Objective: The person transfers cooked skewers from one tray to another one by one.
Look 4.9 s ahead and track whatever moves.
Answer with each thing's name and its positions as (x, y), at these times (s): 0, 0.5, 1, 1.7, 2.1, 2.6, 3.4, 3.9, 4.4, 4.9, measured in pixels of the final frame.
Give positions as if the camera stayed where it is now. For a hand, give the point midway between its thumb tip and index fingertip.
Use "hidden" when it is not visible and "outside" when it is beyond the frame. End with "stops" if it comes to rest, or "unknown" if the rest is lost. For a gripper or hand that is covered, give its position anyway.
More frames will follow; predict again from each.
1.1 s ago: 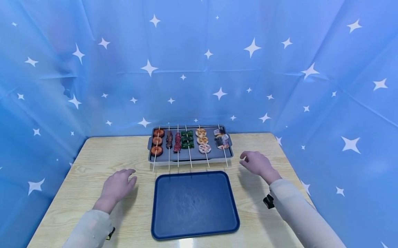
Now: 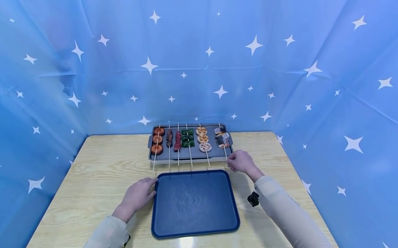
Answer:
fish chunk skewer: (222, 138) (222, 138) (222, 138) (221, 139) (224, 139) (228, 146) (226, 170) (224, 182) stops
left hand: (161, 186) (162, 189) (162, 191) (161, 196) (161, 195) (161, 194) (162, 190) unknown
right hand: (232, 162) (231, 161) (231, 160) (230, 162) (233, 166) (239, 179) (239, 206) (241, 219) (238, 219) (236, 217)

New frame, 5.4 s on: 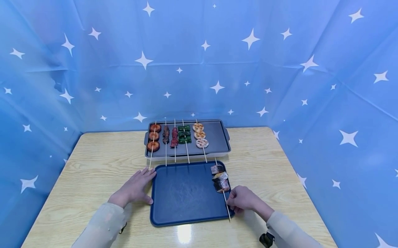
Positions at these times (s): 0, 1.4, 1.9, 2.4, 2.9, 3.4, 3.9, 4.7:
right hand: (234, 205) (212, 159) (210, 159) (209, 158) (208, 156) (208, 156) (209, 158) (216, 169)

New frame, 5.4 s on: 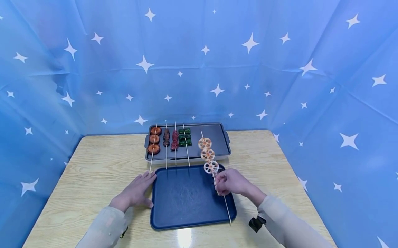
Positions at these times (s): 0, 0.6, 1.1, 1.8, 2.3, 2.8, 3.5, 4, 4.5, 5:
lotus root skewer: (208, 154) (209, 169) (208, 180) (207, 184) stops
right hand: (221, 189) (227, 204) (231, 214) (225, 219) (221, 220) (218, 218) (218, 210) (211, 184) (199, 167) (195, 164)

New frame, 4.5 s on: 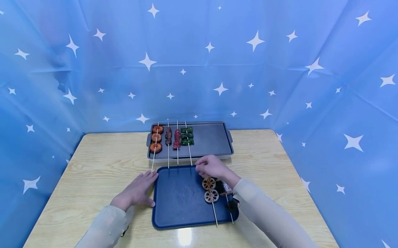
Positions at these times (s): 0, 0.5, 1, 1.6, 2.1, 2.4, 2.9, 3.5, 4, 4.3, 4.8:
green pepper skewer: (187, 136) (187, 136) (187, 136) (188, 135) (187, 136) (187, 136) (189, 132) (191, 134) (192, 143) (194, 150) (195, 163)
right hand: (201, 167) (198, 163) (194, 162) (195, 160) (195, 159) (196, 159) (198, 159) (202, 167) (206, 177) (207, 187) (212, 201)

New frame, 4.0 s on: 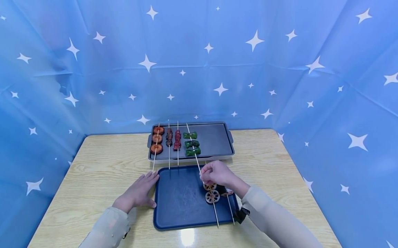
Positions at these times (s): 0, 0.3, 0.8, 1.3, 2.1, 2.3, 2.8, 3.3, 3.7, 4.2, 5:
green pepper skewer: (192, 144) (194, 150) (196, 164) (197, 176) (198, 186) stops
right hand: (206, 178) (208, 187) (213, 202) (221, 214) (218, 221) (215, 221) (207, 220) (205, 219) (204, 219) (206, 217) (206, 177)

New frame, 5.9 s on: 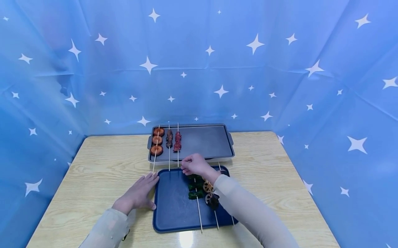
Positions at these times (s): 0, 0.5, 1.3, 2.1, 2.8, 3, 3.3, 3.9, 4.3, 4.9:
red meat skewer: (178, 142) (178, 142) (177, 142) (178, 142) (180, 135) (181, 133) (182, 133) (189, 140) (190, 151) (189, 167)
right hand: (186, 163) (183, 163) (182, 164) (182, 163) (185, 159) (186, 157) (189, 157) (195, 167) (197, 180) (198, 198)

